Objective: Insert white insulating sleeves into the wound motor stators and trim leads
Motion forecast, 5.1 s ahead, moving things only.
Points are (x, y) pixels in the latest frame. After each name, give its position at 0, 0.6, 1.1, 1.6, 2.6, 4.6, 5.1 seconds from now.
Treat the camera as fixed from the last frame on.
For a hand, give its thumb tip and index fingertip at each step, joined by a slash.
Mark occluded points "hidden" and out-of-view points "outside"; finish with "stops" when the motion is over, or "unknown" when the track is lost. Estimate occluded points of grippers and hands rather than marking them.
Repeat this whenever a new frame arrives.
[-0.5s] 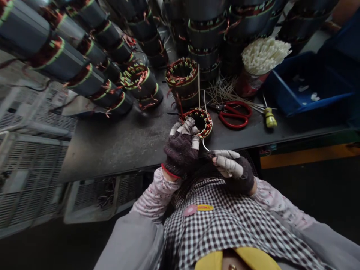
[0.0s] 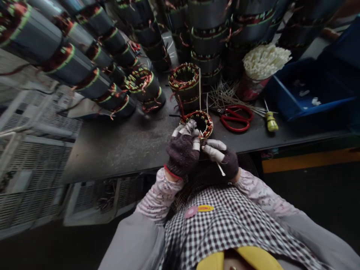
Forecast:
wound motor stator: (200, 126) (199, 125) (200, 124) (198, 122) (204, 131) (204, 128) (182, 46)
white insulating sleeve: (217, 164) (205, 139) (203, 135) (204, 139) (228, 122) hidden hidden
left hand: (197, 138)/(198, 130) (199, 135)/(196, 131) (200, 135)/(195, 130) (200, 134)/(195, 128) (206, 138)/(205, 136) (207, 147)/(207, 133) (195, 84)/(188, 63)
right hand: (204, 154)/(199, 147) (206, 140)/(209, 141) (202, 137)/(205, 140) (203, 132)/(200, 135) (231, 113)/(234, 106) (231, 122)/(237, 117) (229, 118)/(228, 113)

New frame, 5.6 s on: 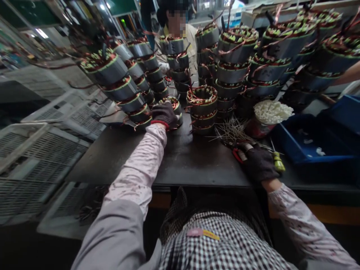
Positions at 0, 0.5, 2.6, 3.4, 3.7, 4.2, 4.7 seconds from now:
wound motor stator: (170, 108) (178, 142) (209, 154) (207, 153) (206, 152) (208, 152) (208, 154)
wound motor stator: (203, 118) (202, 118) (199, 111) stops
red-handled scissors: (238, 154) hidden (247, 152) stops
white insulating sleeve: hidden hidden (225, 177) (215, 164) (214, 164) (214, 157) (214, 151)
left hand: (180, 114)/(170, 107) (188, 159)/(183, 146) (208, 161)/(208, 151) (214, 163)/(215, 162) (216, 163)/(216, 162) (221, 169)/(222, 166) (198, 169)/(202, 161)
right hand: (239, 149)/(238, 145) (212, 134)/(211, 135) (235, 190)/(231, 184) (217, 164)/(213, 162) (217, 165)/(215, 166) (222, 142)/(217, 141) (211, 159)/(217, 147)

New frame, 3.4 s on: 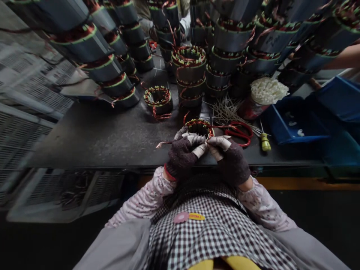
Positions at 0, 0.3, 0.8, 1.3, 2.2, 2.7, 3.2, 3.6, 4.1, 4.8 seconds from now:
white insulating sleeve: (207, 144) (207, 143) (207, 136) (206, 132) (226, 116) stops
white insulating sleeve: hidden hidden hidden hidden (280, 106) (212, 155) (212, 145) (210, 143) (211, 146) (232, 122)
left hand: (205, 144)/(206, 143) (207, 144)/(208, 143) (211, 149)/(213, 147) (188, 151)/(192, 143) (205, 142)/(205, 143) (203, 139)/(201, 133) (207, 141)/(206, 142) (206, 142)/(206, 142) (206, 143)/(206, 142) (211, 142)/(208, 142)
right hand: (208, 145)/(205, 142) (209, 145)/(207, 146) (216, 120)/(211, 120) (202, 141)/(209, 129) (289, 111)/(285, 112) (219, 167)/(215, 163) (211, 146)/(211, 144) (210, 143)/(207, 141) (216, 148)/(214, 148) (267, 105)/(269, 107)

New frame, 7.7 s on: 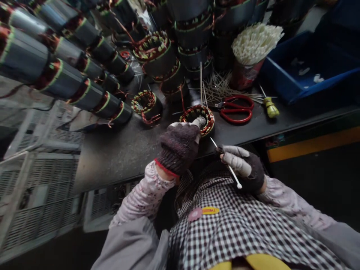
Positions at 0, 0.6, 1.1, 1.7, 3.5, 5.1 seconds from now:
red-handled scissors: (233, 108) (233, 108) (233, 108) (233, 108) (229, 111) (244, 124)
white insulating sleeve: hidden (213, 155) (212, 141) (204, 135) hidden hidden
left hand: (198, 132)/(199, 122) (195, 128)/(195, 118) (196, 130)/(194, 118) (200, 129)/(201, 130) (205, 134)/(199, 123) (197, 138)/(178, 118)

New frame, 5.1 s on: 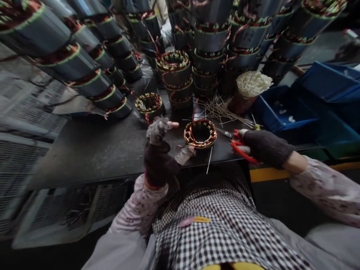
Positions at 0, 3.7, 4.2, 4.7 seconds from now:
wound motor stator: (150, 107) (194, 131) (195, 130) (197, 133)
red-handled scissors: (237, 143) hidden hidden (235, 120)
left hand: (201, 146)/(189, 125) (203, 139)/(203, 136) (199, 139)/(200, 137) (199, 141)/(201, 139)
right hand: (232, 140)/(234, 137) (196, 124)/(197, 123) (199, 112)/(198, 111) (269, 84)/(267, 84)

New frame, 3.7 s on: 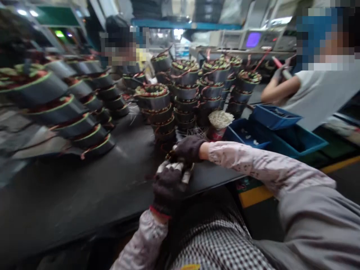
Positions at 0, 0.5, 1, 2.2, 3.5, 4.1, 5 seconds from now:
white insulating sleeve: hidden hidden hidden (193, 173) hidden (184, 144) (184, 139)
right hand: (182, 154)/(182, 153) (184, 143)/(183, 142) (233, 119)/(232, 119) (195, 175)/(195, 172) (183, 144)/(182, 145) (187, 163)/(183, 149) (230, 124)/(229, 125)

